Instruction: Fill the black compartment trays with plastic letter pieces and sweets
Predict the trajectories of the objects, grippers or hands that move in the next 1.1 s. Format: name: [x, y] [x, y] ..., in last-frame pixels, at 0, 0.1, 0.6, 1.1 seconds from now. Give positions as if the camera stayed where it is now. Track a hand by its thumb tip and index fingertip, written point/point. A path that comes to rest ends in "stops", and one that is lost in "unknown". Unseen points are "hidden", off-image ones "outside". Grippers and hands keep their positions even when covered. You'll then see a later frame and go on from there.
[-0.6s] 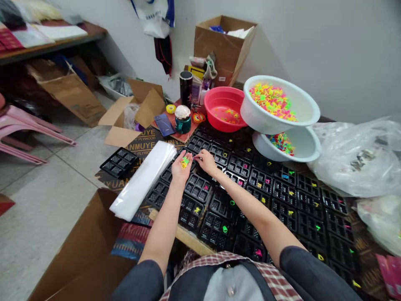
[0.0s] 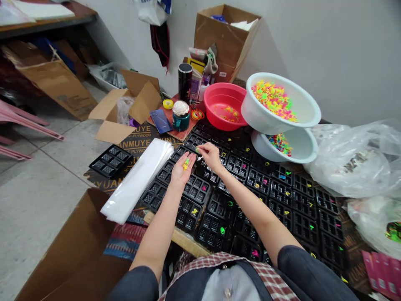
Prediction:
right hand: [196, 148]/[194, 149] [200, 143]/[199, 143] [187, 162]/[187, 160] [209, 130]/[210, 128]

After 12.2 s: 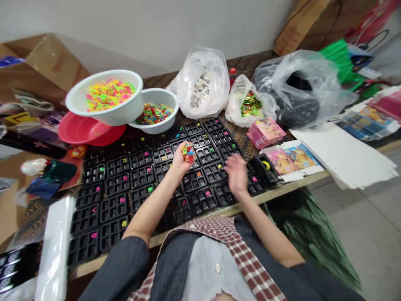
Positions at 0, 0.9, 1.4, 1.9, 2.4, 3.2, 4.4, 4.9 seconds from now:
handful of colourful plastic letters: [188, 153] [194, 181] [199, 186] [188, 187] [184, 191] [186, 190] [211, 191] [209, 186]
blue plastic letter: hidden [215, 182] [260, 182] [253, 187] stops
red plastic letter: hidden hidden hidden hidden [208, 193] [205, 206] stops
left hand: [187, 138]/[189, 145] [192, 167]/[195, 172] [200, 174]/[202, 177] [185, 172]/[193, 177] [183, 177]/[187, 181] [187, 180]/[190, 180] [221, 186]/[215, 185] [219, 181]/[213, 179]

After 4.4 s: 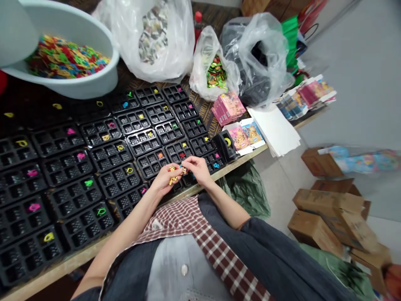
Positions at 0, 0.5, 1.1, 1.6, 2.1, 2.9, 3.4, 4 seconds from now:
handful of colourful plastic letters: [174, 176] [171, 170] [166, 172] [171, 169] [160, 156] [158, 157] [151, 158] [150, 159]
yellow plastic letter: hidden hidden hidden [182, 156] [194, 130] [190, 130] stops
left hand: [186, 169]/[178, 168] [183, 164]/[176, 162] [172, 163]/[168, 161] [181, 158]/[176, 158] [160, 144]/[162, 143] [160, 144]/[161, 144] [152, 142]/[154, 145] [148, 139]/[156, 149]
right hand: [180, 161]/[182, 166] [189, 161]/[188, 161] [187, 176]/[188, 179] [186, 153]/[185, 149] [187, 131]/[187, 125] [162, 148]/[160, 151] [165, 134]/[166, 138] [149, 152]/[150, 149]

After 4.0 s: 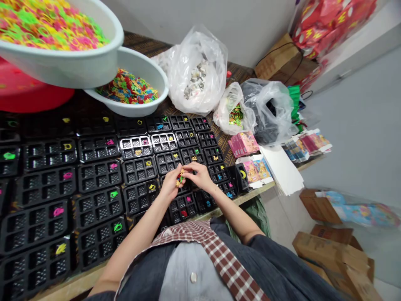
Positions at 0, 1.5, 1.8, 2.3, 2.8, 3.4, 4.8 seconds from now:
handful of colourful plastic letters: [180, 180] [173, 175] [168, 172] [167, 172] [162, 170] [160, 173] hidden
left hand: [184, 162]/[185, 171] [175, 162]/[178, 162] [172, 157]/[173, 161] [170, 157]/[172, 159] [161, 158]/[168, 158] [162, 156]/[164, 161] outside
right hand: [180, 173]/[180, 171] [203, 123]/[202, 123] [176, 151]/[175, 144] [180, 141]/[179, 143] [181, 147]/[180, 145] [180, 148]/[179, 150] [184, 154]/[183, 157]

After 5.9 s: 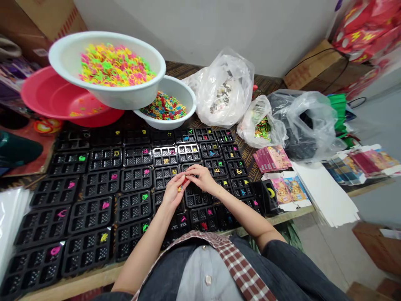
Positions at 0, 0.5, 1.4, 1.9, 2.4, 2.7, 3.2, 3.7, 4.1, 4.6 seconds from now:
handful of colourful plastic letters: [180, 187] [184, 190] [175, 185] [173, 184] [174, 184] [175, 184] [174, 183] [173, 183] [174, 185] [169, 180]
blue plastic letter: hidden hidden hidden hidden [213, 151] [215, 151] [215, 151] [215, 152] [216, 152] [201, 168]
left hand: [187, 174]/[183, 173] [190, 178]/[186, 182] [177, 173]/[178, 172] [174, 169]/[177, 174] [176, 169]/[177, 174] [176, 169]/[178, 174] [176, 170]/[177, 174] [175, 170]/[177, 174] [177, 170]/[178, 176] [170, 171]/[172, 166]
right hand: [185, 174]/[183, 175] [184, 187]/[187, 182] [189, 147]/[187, 146] [203, 151]/[202, 149] [212, 150]/[212, 150] [213, 149]/[213, 149] [213, 149]/[215, 150] [213, 149]/[216, 151] [216, 149]/[217, 151] [200, 163]/[200, 164]

